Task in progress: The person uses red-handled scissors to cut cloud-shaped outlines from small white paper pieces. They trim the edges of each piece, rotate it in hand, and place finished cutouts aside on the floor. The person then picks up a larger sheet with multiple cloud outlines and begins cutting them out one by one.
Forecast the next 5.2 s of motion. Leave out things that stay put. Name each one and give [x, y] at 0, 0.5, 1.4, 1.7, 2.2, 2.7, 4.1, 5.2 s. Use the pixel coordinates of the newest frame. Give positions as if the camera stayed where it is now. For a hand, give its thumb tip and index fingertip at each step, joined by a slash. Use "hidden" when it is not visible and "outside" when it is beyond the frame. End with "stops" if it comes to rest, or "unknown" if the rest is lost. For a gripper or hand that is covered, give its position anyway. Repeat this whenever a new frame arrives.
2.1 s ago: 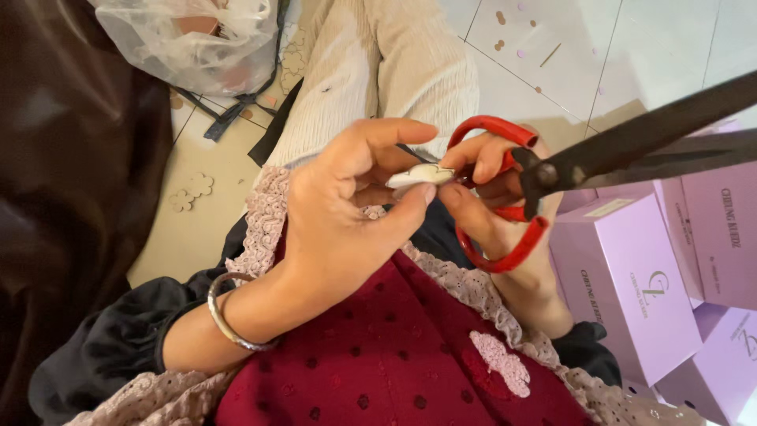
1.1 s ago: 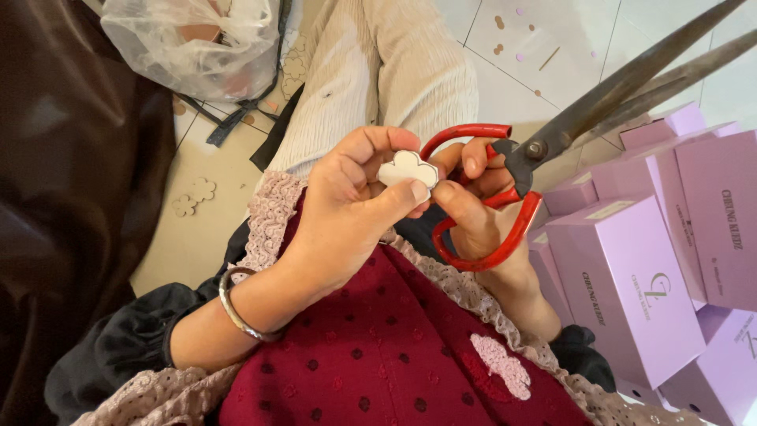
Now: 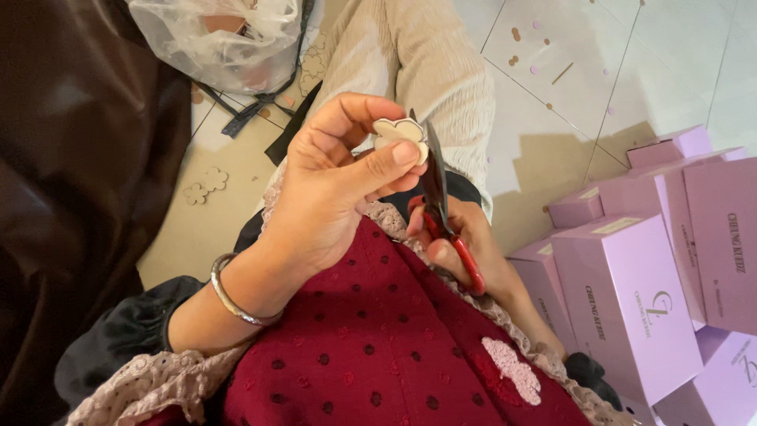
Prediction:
red-handled scissors: [436, 209] [438, 216] [445, 220] [437, 218] [439, 221] [521, 187] [560, 154] [440, 209]
white cloud-shaped paper cutout: [401, 140] [398, 149] [400, 149] [394, 143] [393, 161] [414, 211] [441, 176] [394, 130]
left hand: [402, 147]/[397, 117] [401, 154]/[388, 132] [408, 156]/[391, 138] [405, 156]/[392, 131] [420, 163]/[395, 128] [424, 221]/[430, 130] [446, 192]/[446, 160] [402, 147]/[379, 116]
right hand: [434, 251]/[417, 231] [447, 258]/[421, 243] [476, 269]/[419, 253] [456, 264]/[418, 252] [458, 262]/[420, 255] [441, 225]/[470, 200] [470, 185]/[494, 168] [423, 249]/[428, 236]

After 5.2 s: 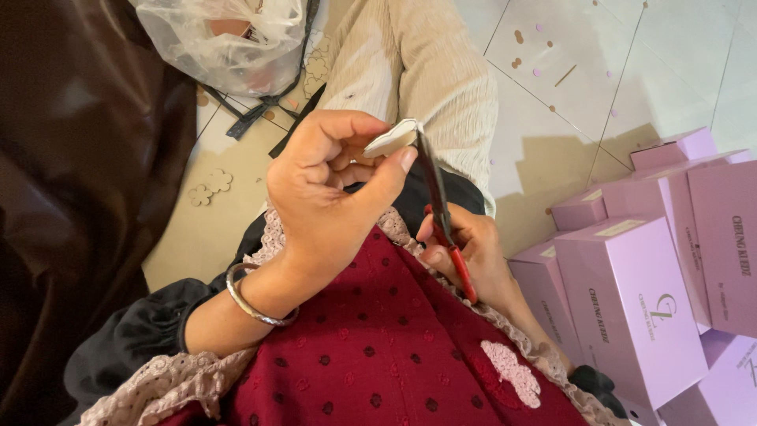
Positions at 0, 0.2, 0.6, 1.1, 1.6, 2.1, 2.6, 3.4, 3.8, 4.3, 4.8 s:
white cloud-shaped paper cutout: [394, 138] [391, 138] [395, 147] [396, 150] [397, 155] [403, 147] [406, 144] [419, 157] [422, 159] [428, 161] [425, 167]
left hand: [401, 155]/[379, 126] [400, 154]/[375, 128] [405, 159]/[381, 135] [402, 159]/[399, 146] [408, 168]/[401, 152] [407, 159]/[407, 148] [407, 154]/[412, 144] [424, 162]/[424, 157] [425, 162]/[423, 160] [427, 165]/[425, 160] [427, 168]/[427, 168]
right hand: [423, 252]/[428, 239] [422, 253]/[426, 237] [415, 251]/[426, 240] [431, 262]/[440, 244] [441, 273]/[446, 253] [443, 270]/[430, 251] [458, 255]/[434, 242] [457, 256]/[426, 233] [455, 255]/[429, 234] [456, 255]/[429, 239] [469, 262]/[444, 238]

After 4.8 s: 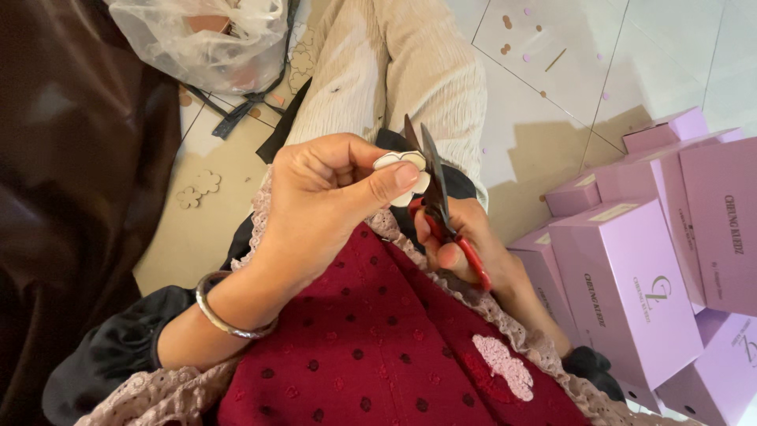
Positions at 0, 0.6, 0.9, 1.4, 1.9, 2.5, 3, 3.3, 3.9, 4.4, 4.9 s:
white cloud-shaped paper cutout: [402, 172] [399, 185] [400, 186] [395, 175] [397, 186] [399, 150] [400, 162] [402, 161] [403, 155] [411, 162] [406, 158]
left hand: [405, 172]/[405, 172] [408, 185]/[401, 187] [407, 184]/[400, 186] [408, 174]/[399, 179] [409, 185]/[395, 192] [411, 156]/[405, 148] [415, 168]/[408, 164] [413, 170]/[407, 163] [417, 164]/[401, 157] [419, 176]/[408, 163] [420, 170]/[406, 164]
right hand: [451, 262]/[429, 237] [468, 268]/[453, 242] [462, 262]/[448, 238] [466, 271]/[434, 240] [466, 272]/[456, 243] [466, 265]/[441, 236] [465, 270]/[457, 240] [438, 252]/[447, 240] [479, 277]/[443, 253] [456, 266]/[447, 255] [479, 267]/[452, 248]

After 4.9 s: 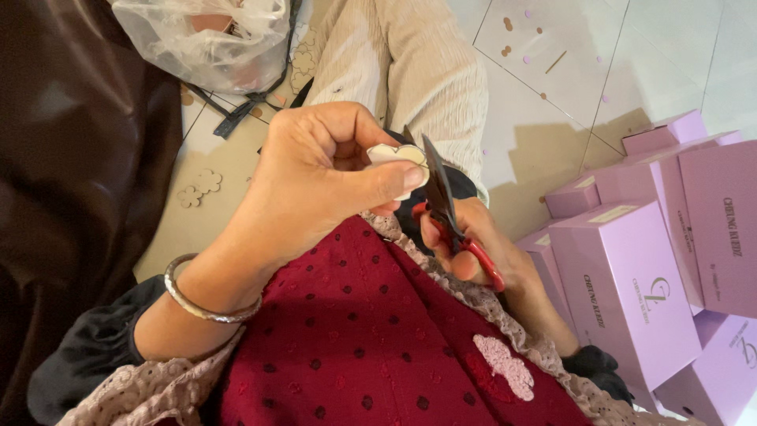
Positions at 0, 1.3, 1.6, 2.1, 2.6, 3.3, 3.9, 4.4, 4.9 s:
red-handled scissors: [442, 214] [428, 208] [423, 216] [429, 216] [432, 212] [438, 213] [440, 214] [444, 199] [431, 207]
white cloud-shaped paper cutout: [399, 161] [392, 144] [370, 128] [366, 135] [364, 143] [363, 142] [374, 145] [407, 159] [396, 159]
left hand: [412, 173]/[399, 167] [405, 157]/[396, 136] [384, 142]/[372, 118] [383, 155]/[378, 109] [380, 159]/[378, 135] [377, 156]/[378, 128] [389, 156]/[390, 125] [411, 168]/[392, 151] [400, 164]/[373, 154]
right hand: [470, 265]/[447, 247] [446, 265]/[416, 238] [437, 269]/[409, 237] [426, 265]/[435, 242] [444, 269]/[431, 237] [440, 261]/[431, 231] [468, 272]/[421, 229] [461, 254]/[411, 201] [435, 263]/[406, 213]

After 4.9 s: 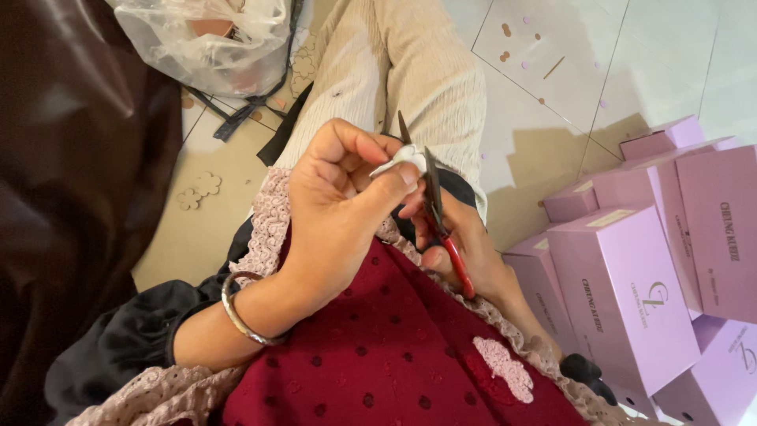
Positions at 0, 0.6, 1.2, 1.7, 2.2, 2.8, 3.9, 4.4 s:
red-handled scissors: [433, 211] [440, 219] [442, 223] [484, 200] [516, 177] [453, 210] [438, 220] [433, 209]
white cloud-shaped paper cutout: [400, 163] [403, 182] [408, 187] [407, 179] [445, 195] [410, 176] [398, 186] [394, 169]
left hand: [403, 168]/[376, 158] [412, 187]/[398, 162] [417, 193]/[403, 168] [407, 185]/[425, 153] [413, 183]/[428, 155] [413, 185]/[419, 169] [411, 194]/[406, 190] [399, 172]/[400, 162]
right hand: [437, 265]/[408, 216] [454, 271]/[425, 238] [448, 270]/[441, 249] [472, 247]/[433, 203] [465, 200]/[450, 212] [450, 259]/[421, 220] [441, 271]/[443, 250] [448, 265]/[414, 232]

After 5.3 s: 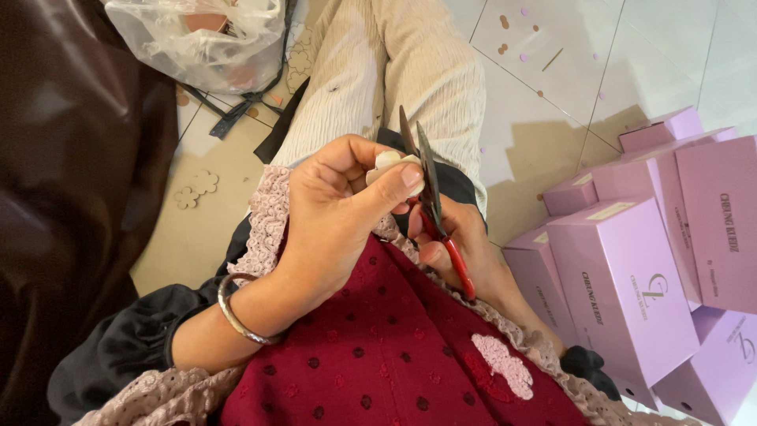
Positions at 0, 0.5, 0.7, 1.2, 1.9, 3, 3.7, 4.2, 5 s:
red-handled scissors: [431, 206] [443, 197] [432, 205] [428, 206] [435, 214] [489, 160] [464, 167] [509, 148] [557, 173]
white cloud-shaped paper cutout: [394, 169] [387, 163] [389, 165] [391, 169] [392, 173] [431, 180] [410, 187] [451, 156] [480, 182]
left hand: [407, 172]/[399, 169] [400, 166]/[397, 158] [399, 168]/[396, 160] [402, 170]/[400, 161] [402, 171]/[398, 170] [404, 154]/[419, 161] [388, 116]/[396, 126] [685, 389]/[719, 380] [481, 173]/[484, 167]
right hand: [434, 254]/[419, 233] [451, 253]/[417, 222] [442, 259]/[416, 232] [438, 258]/[425, 242] [463, 267]/[430, 247] [443, 194]/[445, 212] [425, 197]/[430, 207] [463, 183]/[458, 192] [509, 193]/[488, 205]

